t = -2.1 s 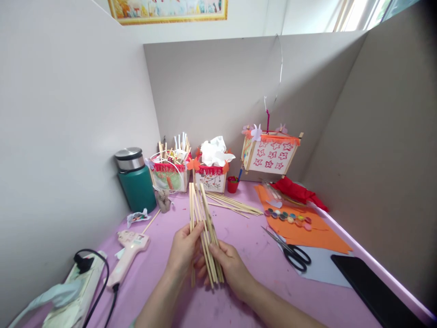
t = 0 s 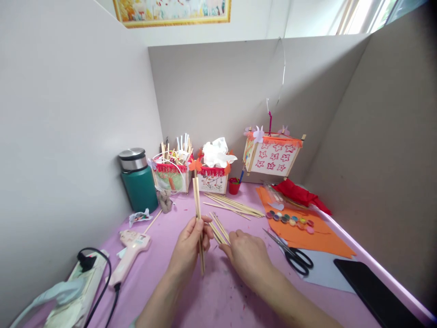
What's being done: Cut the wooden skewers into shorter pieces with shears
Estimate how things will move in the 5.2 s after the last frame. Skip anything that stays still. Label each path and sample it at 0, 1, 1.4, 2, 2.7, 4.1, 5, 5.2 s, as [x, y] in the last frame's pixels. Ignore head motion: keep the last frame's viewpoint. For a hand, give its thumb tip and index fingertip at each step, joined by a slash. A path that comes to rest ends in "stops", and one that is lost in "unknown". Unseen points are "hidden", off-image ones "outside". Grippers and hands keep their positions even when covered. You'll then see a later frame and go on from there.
pair of wooden skewers: [199, 224] [203, 226] [207, 227] [207, 241] [208, 220] [208, 228] [205, 222] [207, 220]
left hand: [202, 220]/[210, 221] [205, 226]/[214, 220] [208, 225]/[214, 215] [212, 228]/[214, 218] [211, 229]/[213, 222] [207, 230]/[216, 231] [206, 222]/[213, 217] [203, 221]/[212, 214]
right hand: [224, 246]/[228, 248] [207, 267]/[208, 272] [208, 263]/[208, 271] [202, 275]/[206, 281] [211, 255]/[206, 260] [205, 255]/[204, 263] stops

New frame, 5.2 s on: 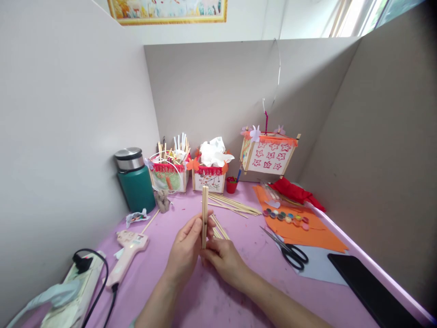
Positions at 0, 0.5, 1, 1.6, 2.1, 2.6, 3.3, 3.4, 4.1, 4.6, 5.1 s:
pair of wooden skewers: [205, 219] [204, 222] [204, 221] [204, 221] [203, 220] [202, 220] [199, 222] [200, 223] [201, 223] [188, 219] [183, 220]
left hand: [201, 220]/[210, 212] [205, 222]/[210, 214] [204, 221]/[208, 212] [205, 223]/[209, 212] [205, 221]/[208, 212] [204, 222]/[207, 212] [199, 220]/[205, 211] [199, 215]/[205, 207] [203, 208]/[209, 212] [185, 207]/[191, 210] [179, 208]/[185, 204]
right hand: [203, 251]/[205, 263] [202, 250]/[204, 264] [205, 246]/[205, 265] [204, 249]/[203, 265] [204, 250]/[203, 264] [203, 251]/[204, 261] [202, 253]/[205, 263] [202, 253]/[205, 263] [202, 254]/[201, 260] [231, 238]/[231, 240] [232, 239]/[230, 240]

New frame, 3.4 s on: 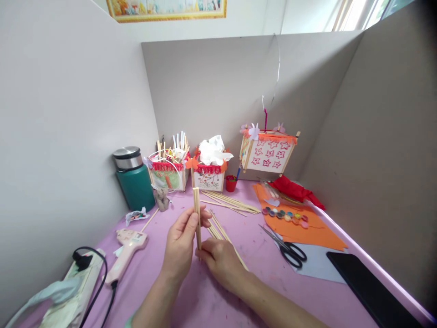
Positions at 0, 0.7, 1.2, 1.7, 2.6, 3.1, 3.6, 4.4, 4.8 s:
pair of wooden skewers: [198, 221] [198, 221] [185, 218] [180, 219] [197, 253] [197, 217] [207, 216] [202, 214] [195, 240]
second pair of wooden skewers: hidden hidden hidden hidden [211, 236] [210, 220] [218, 220] [214, 214] [208, 238]
left hand: [196, 214]/[203, 206] [200, 207]/[206, 211] [182, 206]/[188, 209] [176, 206]/[182, 203] [195, 216]/[198, 217] [203, 208]/[207, 203] [218, 207]/[222, 209] [214, 197]/[216, 201] [204, 204]/[204, 210]
right hand: [200, 251]/[203, 261] [200, 252]/[199, 259] [229, 236]/[230, 238] [231, 237]/[229, 239] [223, 245]/[222, 246] [214, 232]/[213, 231] [215, 239]/[212, 240] [212, 235]/[209, 240] [206, 246]/[206, 254]

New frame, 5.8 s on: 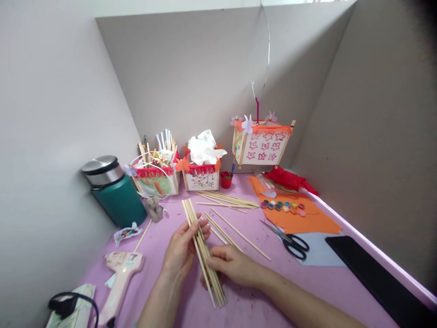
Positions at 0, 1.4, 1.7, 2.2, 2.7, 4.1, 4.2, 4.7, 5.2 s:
pair of wooden skewers: [199, 251] [204, 261] [204, 263] [202, 257] [202, 254] [208, 255] [204, 246] [205, 236] [203, 230]
second pair of wooden skewers: [207, 251] [212, 261] [213, 262] [208, 258] [233, 267] [215, 254] [211, 242] [209, 235] [208, 230]
left hand: [200, 223]/[199, 215] [200, 228]/[201, 225] [200, 227]/[201, 224] [198, 225]/[198, 217] [197, 224]/[199, 216] [210, 237]/[213, 224] [211, 241]/[214, 229] [212, 238]/[215, 224] [211, 231]/[214, 222]
right hand: [205, 260]/[208, 272] [213, 286]/[214, 288] [213, 285]/[214, 289] [216, 266]/[204, 260] [231, 261]/[217, 260] [212, 254]/[214, 267] [213, 257]/[210, 262] [211, 260]/[212, 269] [209, 260]/[205, 262]

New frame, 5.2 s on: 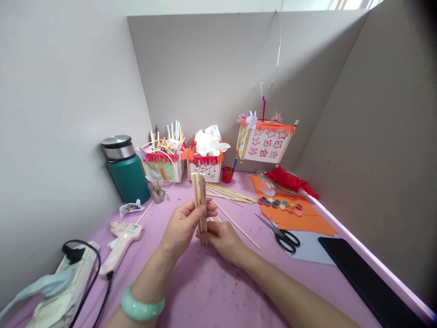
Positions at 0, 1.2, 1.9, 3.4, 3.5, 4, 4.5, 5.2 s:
pair of wooden skewers: [199, 208] [202, 228] [200, 231] [190, 219] [195, 220] [200, 223] [199, 224] [194, 224]
second pair of wooden skewers: [203, 209] [205, 227] [203, 230] [212, 252] [211, 255] [203, 230] stops
left hand: [205, 205]/[210, 200] [211, 215]/[211, 212] [207, 216]/[209, 212] [195, 204]/[196, 199] [198, 205]/[201, 200] [202, 206]/[207, 201] [198, 205]/[205, 202] [190, 205]/[195, 202]
right hand: [202, 237]/[198, 238] [198, 251]/[197, 255] [196, 248]/[198, 253] [209, 242]/[213, 250] [206, 238]/[210, 248] [198, 242]/[197, 253] [197, 244]/[197, 260] [199, 243]/[193, 259]

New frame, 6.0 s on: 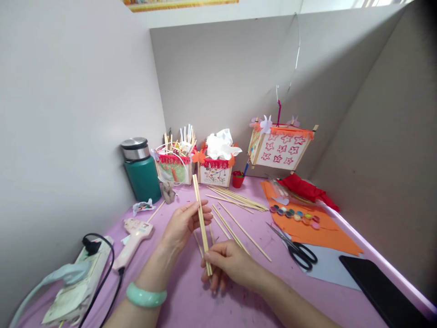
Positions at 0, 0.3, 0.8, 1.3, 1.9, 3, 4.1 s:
pair of wooden skewers: [203, 226] [198, 234] [199, 236] [197, 239] [192, 227] [207, 212] [184, 213]
second pair of wooden skewers: [211, 234] [211, 234] [211, 234] [214, 250] [206, 225] [225, 273] [225, 273]
left hand: [201, 204]/[206, 201] [198, 200]/[202, 196] [198, 203]/[201, 202] [191, 203]/[193, 202] [188, 199]/[192, 197] [206, 207]/[212, 204] [183, 199]/[182, 195]
right hand: [203, 256]/[202, 269] [201, 267]/[201, 280] [204, 272]/[203, 284] [210, 246]/[215, 260] [220, 246]/[215, 242] [203, 230]/[203, 242] [210, 251]/[210, 257]

